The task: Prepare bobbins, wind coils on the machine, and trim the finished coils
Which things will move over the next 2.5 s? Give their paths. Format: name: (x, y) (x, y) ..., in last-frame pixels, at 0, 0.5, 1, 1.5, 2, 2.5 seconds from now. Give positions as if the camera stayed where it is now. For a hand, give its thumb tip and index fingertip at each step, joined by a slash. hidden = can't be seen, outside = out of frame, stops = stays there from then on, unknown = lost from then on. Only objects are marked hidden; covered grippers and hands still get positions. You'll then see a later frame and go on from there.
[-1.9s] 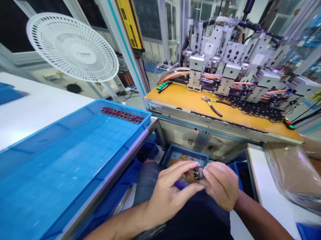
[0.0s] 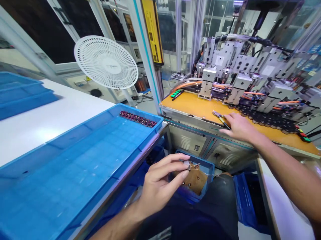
green and black handled cutters: (222, 120) (210, 190) (204, 189) (210, 185) (208, 189) (205, 188)
copper-wound coil: (187, 165) (191, 164) (190, 166) (190, 168) (192, 172) (191, 173)
left hand: (186, 172)/(191, 169) (190, 172)/(195, 168) (188, 174)/(195, 169) (188, 178)/(191, 174) (187, 181)/(181, 171) (186, 181)/(181, 171)
right hand: (221, 128)/(223, 120) (214, 223)/(213, 186) (210, 216)/(207, 182) (213, 206)/(207, 178) (216, 223)/(211, 184) (212, 220)/(207, 182)

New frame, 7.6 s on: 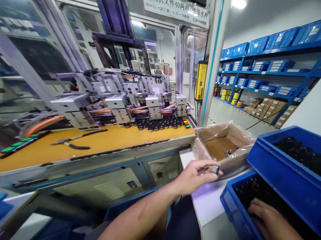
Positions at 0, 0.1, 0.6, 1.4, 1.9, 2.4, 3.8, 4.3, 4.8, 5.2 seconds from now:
silver metal stator ring: (215, 171) (210, 186) (196, 223) (204, 215) (211, 220) (207, 219) hidden (188, 204) (177, 200) (197, 225)
black plastic bobbin cap: hidden hidden (215, 238) (214, 226) (216, 223) (211, 223) hidden (184, 203) (174, 199) (193, 223)
left hand: (220, 176)/(222, 165) (210, 191)/(216, 179) outside/(202, 210) (208, 230)/(212, 205) outside/(222, 213) outside/(217, 210) unknown
right hand: (253, 209)/(248, 217) (255, 204)/(250, 208) (224, 234)/(214, 230) (218, 233)/(213, 221) (220, 232)/(217, 219) (217, 229)/(212, 217) unknown

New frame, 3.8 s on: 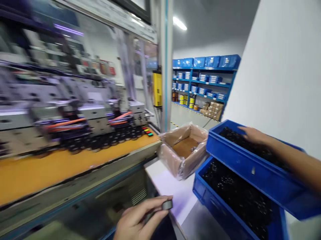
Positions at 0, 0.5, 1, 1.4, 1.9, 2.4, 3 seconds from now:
silver metal stator ring: hidden (165, 200) (153, 203) (175, 211) (178, 215) (179, 216) (181, 214)
black plastic bobbin cap: hidden (161, 202) (149, 204) (172, 212) (175, 216) (176, 217) hidden
black plastic bobbin cap: hidden hidden hidden (184, 207) (182, 214) (183, 216) (182, 209)

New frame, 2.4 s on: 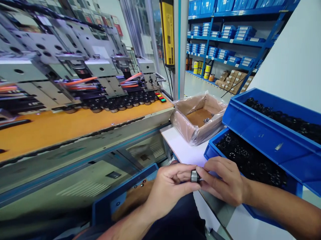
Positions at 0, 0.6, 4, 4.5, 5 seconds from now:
left hand: (203, 189)/(200, 171) (199, 182)/(199, 168) unknown

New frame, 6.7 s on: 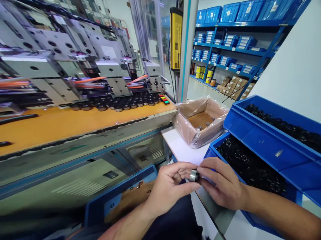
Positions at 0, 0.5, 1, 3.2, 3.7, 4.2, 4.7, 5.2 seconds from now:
silver metal stator ring: (193, 175) (192, 178) (195, 177) (179, 162) (199, 169) (196, 174) (200, 182) (200, 180)
black plastic bobbin cap: (197, 177) (196, 180) hidden (175, 163) (196, 169) (193, 174) hidden hidden
black plastic bobbin cap: hidden hidden hidden hidden (203, 169) (199, 176) stops
left hand: (200, 189)/(198, 168) (200, 194)/(197, 170) (205, 189)/(197, 169) (186, 172)/(185, 157) (205, 178)/(203, 162) (201, 185)/(200, 167) (207, 193)/(204, 173) (206, 187)/(203, 168)

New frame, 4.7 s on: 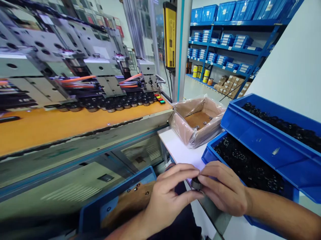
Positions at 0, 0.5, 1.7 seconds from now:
silver metal stator ring: (197, 185) (197, 182) (198, 176)
black plastic bobbin cap: (197, 180) (198, 177) (198, 171)
left hand: (204, 195)/(201, 175) (202, 190)/(200, 170) (191, 176)/(197, 165)
right hand: (205, 189)/(196, 182) (205, 185)/(200, 180) (202, 181)/(198, 172)

